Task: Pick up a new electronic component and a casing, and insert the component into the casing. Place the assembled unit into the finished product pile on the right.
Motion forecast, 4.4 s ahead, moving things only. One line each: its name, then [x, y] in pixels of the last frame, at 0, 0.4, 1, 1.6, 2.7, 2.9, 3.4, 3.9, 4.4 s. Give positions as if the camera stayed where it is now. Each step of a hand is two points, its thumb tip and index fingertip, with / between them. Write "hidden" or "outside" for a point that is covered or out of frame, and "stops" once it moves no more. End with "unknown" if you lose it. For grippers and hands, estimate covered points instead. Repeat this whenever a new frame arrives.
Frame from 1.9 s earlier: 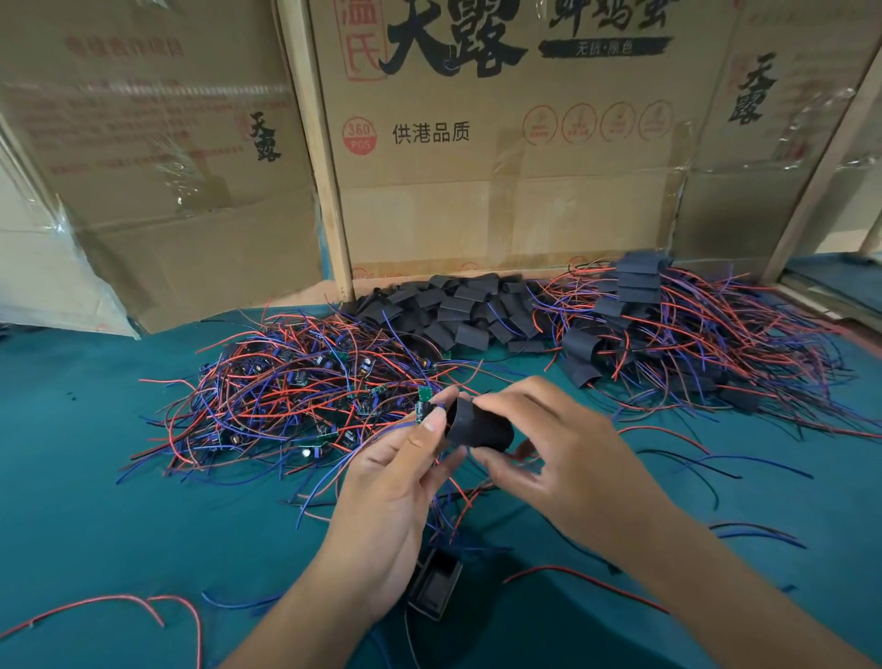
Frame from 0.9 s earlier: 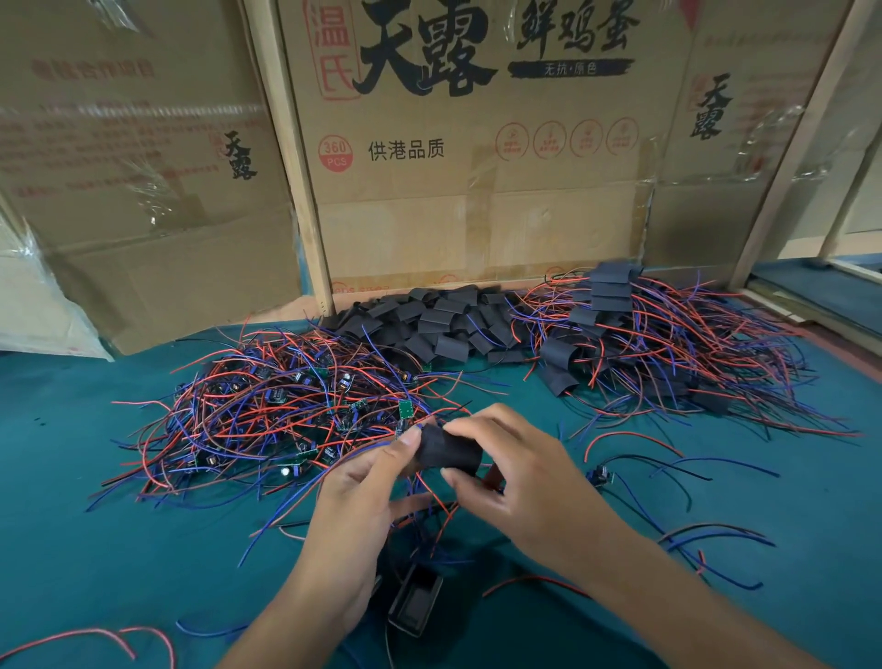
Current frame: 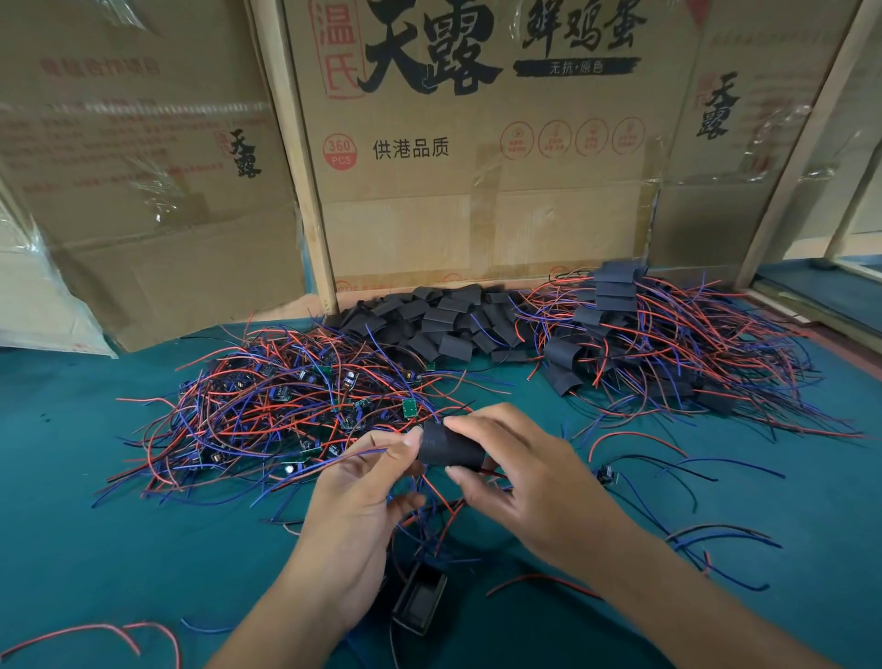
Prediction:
black sleeve casing: [451, 446] [448, 451] [453, 454] [480, 467] [630, 233] [628, 241] [628, 256] stops
small circuit board with wires: [419, 444] [417, 451] [418, 458] [445, 470] hidden hidden hidden hidden hidden
small circuit board with wires: hidden hidden hidden hidden hidden hidden hidden [436, 333] [456, 368]
left hand: [418, 436]/[412, 454] [422, 454]/[428, 452] [425, 466]/[434, 458] [469, 476]/[449, 474] [416, 448]/[427, 448] [412, 441]/[420, 448] [358, 427]/[369, 444] [353, 431]/[364, 443] [415, 437]/[423, 415]
right hand: [452, 464]/[446, 422] [451, 467]/[445, 421] [449, 473]/[438, 429] [453, 461]/[469, 473] [616, 240]/[629, 243] [612, 245]/[628, 244] [383, 402]/[435, 409] [443, 321]/[438, 329] [453, 348]/[441, 368]

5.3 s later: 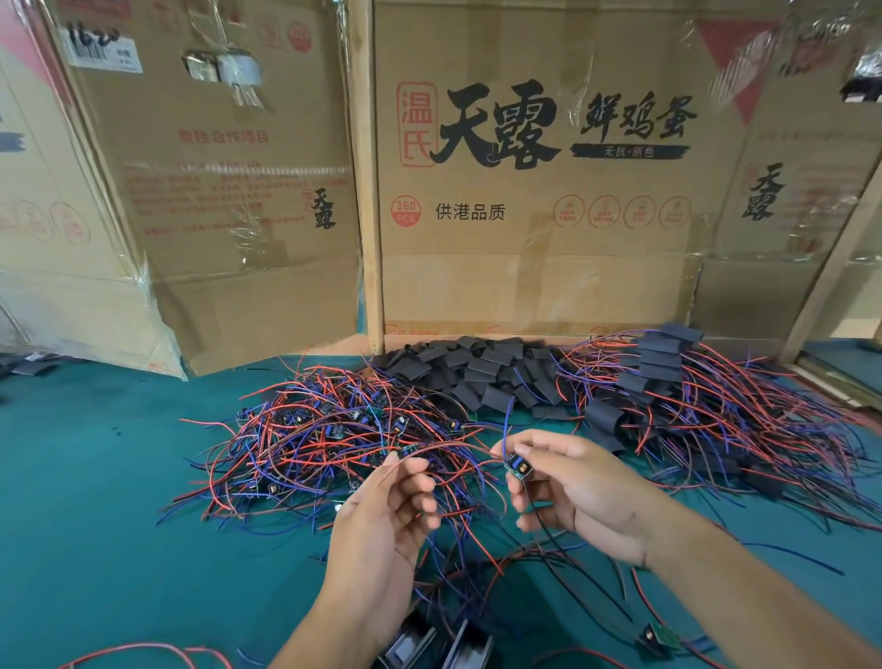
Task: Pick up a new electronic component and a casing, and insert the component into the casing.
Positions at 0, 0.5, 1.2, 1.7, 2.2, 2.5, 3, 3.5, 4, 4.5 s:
small circuit board with wires: [520, 466] [518, 460] [517, 499] [531, 490] [547, 476] [548, 416] [441, 451] [405, 452] [412, 457] [415, 455]
black sleeve casing: hidden hidden hidden hidden hidden hidden hidden hidden [413, 363] [466, 390]
left hand: [398, 455]/[430, 464] [356, 467]/[367, 452] [487, 513]/[488, 487] [495, 511]/[497, 522] [479, 510]/[491, 513] [379, 474]/[386, 469] [456, 458]/[480, 464] [406, 453]/[430, 441] [419, 462]/[440, 454] [421, 449]/[446, 446]
right hand: [514, 449]/[491, 463] [518, 448]/[496, 459] [496, 474]/[470, 463] [515, 459]/[485, 466] [550, 472]/[539, 467] [550, 412]/[550, 411] [450, 449]/[450, 444] [467, 367]/[466, 375] [438, 365]/[415, 346] [463, 390]/[444, 383]

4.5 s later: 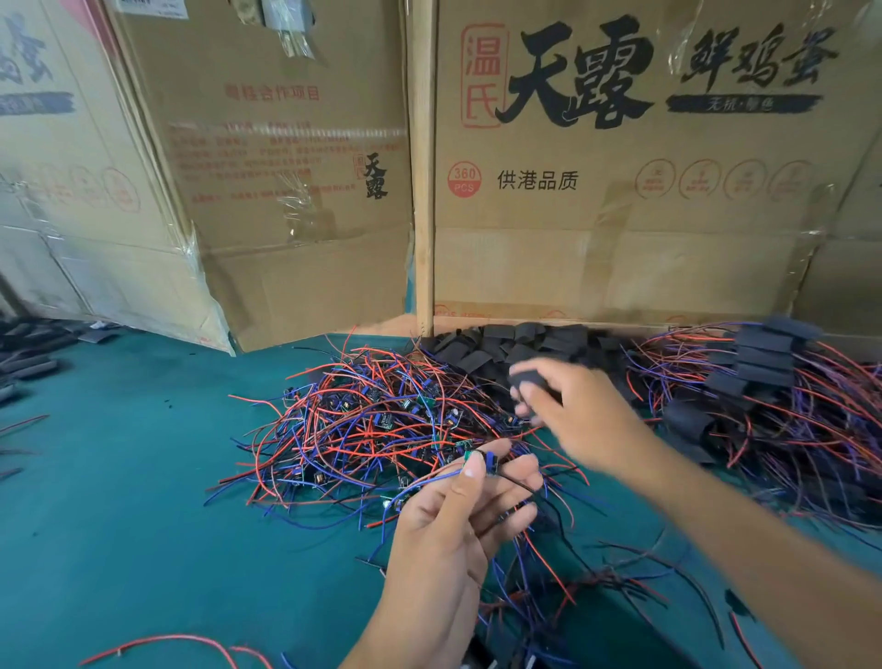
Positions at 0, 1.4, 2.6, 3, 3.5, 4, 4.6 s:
small circuit board with wires: [480, 461] [440, 433] [574, 511] [578, 515] [580, 525] stops
black sleeve casing: [532, 385] [650, 589] [657, 564] [666, 567] [675, 584] [667, 574] [664, 575]
left hand: [488, 456]/[515, 452] [428, 433]/[473, 417] [571, 507]/[557, 521] [582, 518]/[563, 531] [572, 525]/[556, 553] [563, 518]/[560, 538] [546, 498]/[545, 560]
right hand: [529, 384]/[506, 375] [597, 588]/[593, 539] [591, 550]/[600, 489] [598, 548]/[602, 482] [599, 549]/[595, 488] [601, 554]/[597, 496] [595, 559]/[595, 499]

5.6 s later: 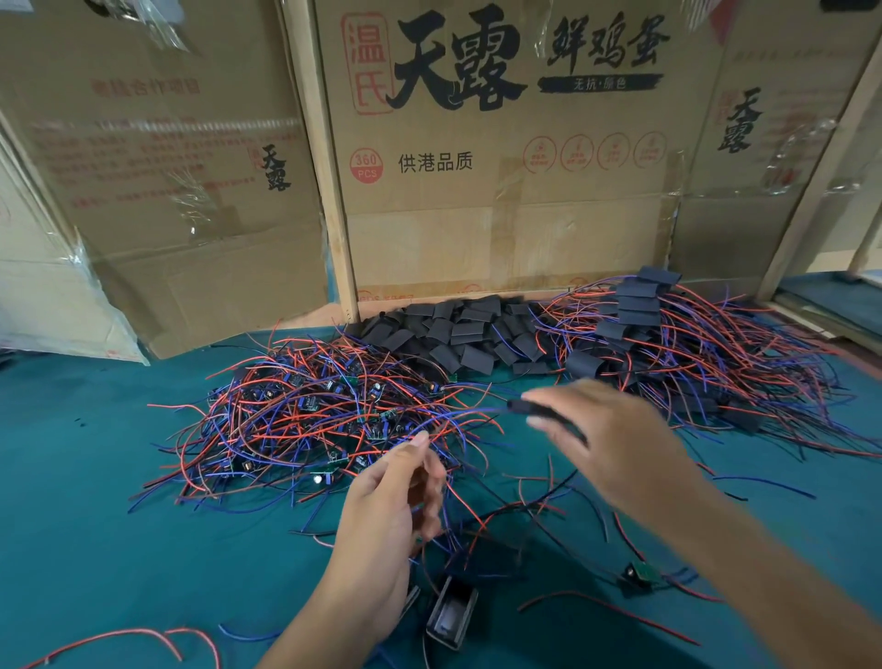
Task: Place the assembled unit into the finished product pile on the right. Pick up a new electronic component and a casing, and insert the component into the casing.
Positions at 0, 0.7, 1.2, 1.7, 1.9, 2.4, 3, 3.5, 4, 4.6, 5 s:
black sleeve casing: [540, 412] [639, 276] stops
small circuit board with wires: hidden hidden [433, 386] [433, 356] [412, 407] [388, 439] [392, 438] [427, 439] [447, 445] [370, 413] [369, 415]
black sleeve casing: hidden hidden hidden hidden hidden hidden [502, 343] [499, 420] [498, 503] [531, 472] [512, 497]
left hand: [424, 436]/[438, 481] [429, 441]/[441, 489] [400, 436]/[413, 478] [413, 438]/[431, 476] [420, 429]/[439, 424] [402, 432]/[407, 439] [403, 436]/[408, 441] [449, 446]/[445, 447] [457, 443]/[460, 447] [359, 410]/[375, 417] [358, 410]/[372, 417]
right hand: [536, 418]/[529, 399] [646, 282]/[647, 274] [425, 386]/[445, 387] [422, 359]/[448, 355] [402, 421]/[421, 399] [529, 353]/[515, 356] [506, 351]/[514, 350] [512, 419]/[514, 432] [490, 504]/[484, 474] [527, 496]/[523, 462] [509, 519]/[498, 478]

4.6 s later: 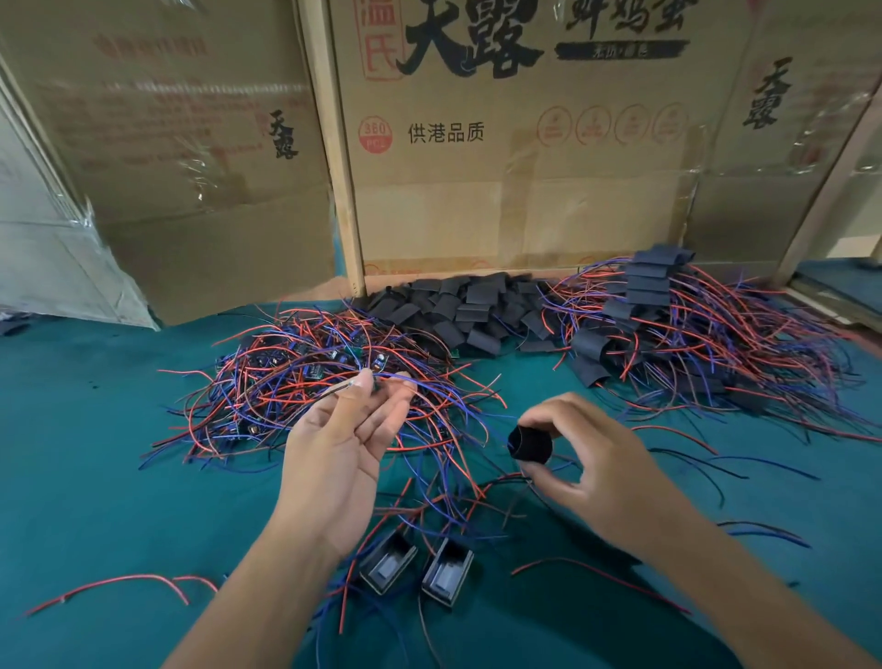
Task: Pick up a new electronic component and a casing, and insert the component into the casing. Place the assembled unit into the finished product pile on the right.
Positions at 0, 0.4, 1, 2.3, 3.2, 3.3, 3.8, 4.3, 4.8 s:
small circuit board with wires: [372, 379] [371, 381] [368, 383] [477, 442] [477, 444] [477, 442] [478, 447] hidden hidden
black sleeve casing: [531, 443] [511, 467] [493, 477] [510, 447] [513, 450] [514, 449] [513, 449] [553, 394] [668, 240]
left hand: [362, 376]/[377, 384] [361, 376]/[374, 383] [369, 378]/[378, 388] [476, 430]/[458, 463] [480, 440]/[468, 457] [478, 438]/[469, 456] [490, 456]/[487, 463] [476, 440]/[475, 453] [450, 426]/[452, 436]
right hand: [526, 466]/[522, 433] [506, 487]/[497, 447] [481, 496]/[489, 459] [503, 462]/[498, 425] [500, 463]/[498, 423] [502, 462]/[500, 422] [499, 461]/[497, 425] [547, 405]/[542, 387] [685, 250]/[681, 237]

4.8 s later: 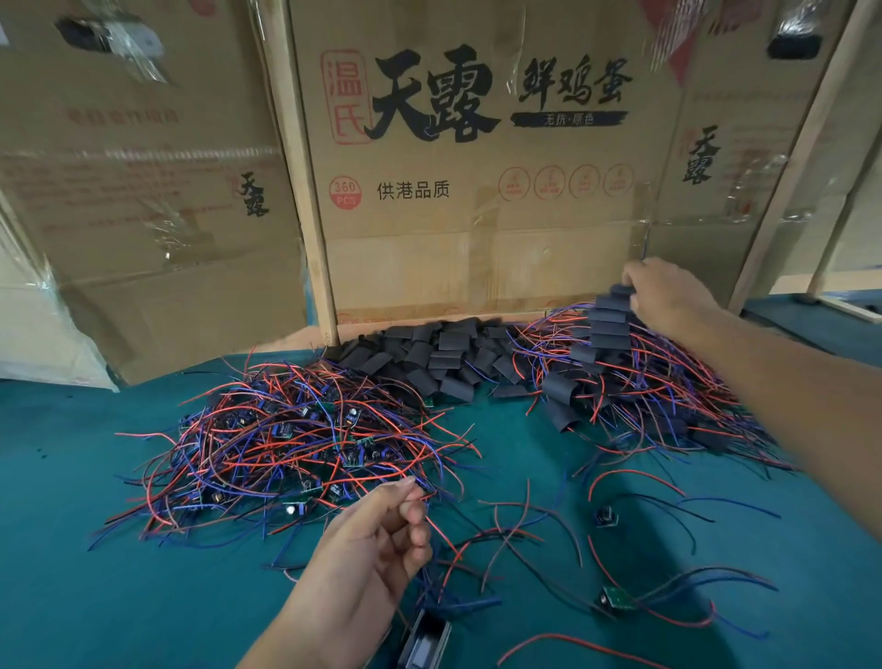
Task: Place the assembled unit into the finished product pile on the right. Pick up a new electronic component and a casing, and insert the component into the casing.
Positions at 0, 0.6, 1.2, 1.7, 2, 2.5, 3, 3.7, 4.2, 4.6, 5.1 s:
black sleeve casing: [623, 290] [613, 307] stops
small circuit board with wires: hidden hidden hidden hidden [359, 438] [355, 412] [372, 451] [346, 451] [405, 471] [386, 458] [331, 439]
black sleeve casing: hidden hidden hidden hidden hidden hidden hidden [500, 380] [472, 480] [468, 503] [508, 491]
left hand: [421, 489]/[424, 498] [408, 483]/[413, 497] [381, 481]/[383, 496] [395, 473]/[402, 492] [285, 468]/[295, 481] [291, 470]/[306, 480] [379, 450]/[394, 433] [344, 449]/[370, 438] [397, 470]/[431, 457] [383, 447]/[410, 441] [319, 439]/[345, 423]
right hand: [640, 296]/[635, 285] [458, 400]/[455, 412] [359, 437]/[368, 429] [360, 438]/[371, 433] [356, 453]/[361, 435] [361, 394]/[377, 394] [386, 438]/[376, 452] [515, 379]/[507, 368] [481, 481]/[474, 493] [460, 522]/[463, 492] [505, 512]/[499, 474]

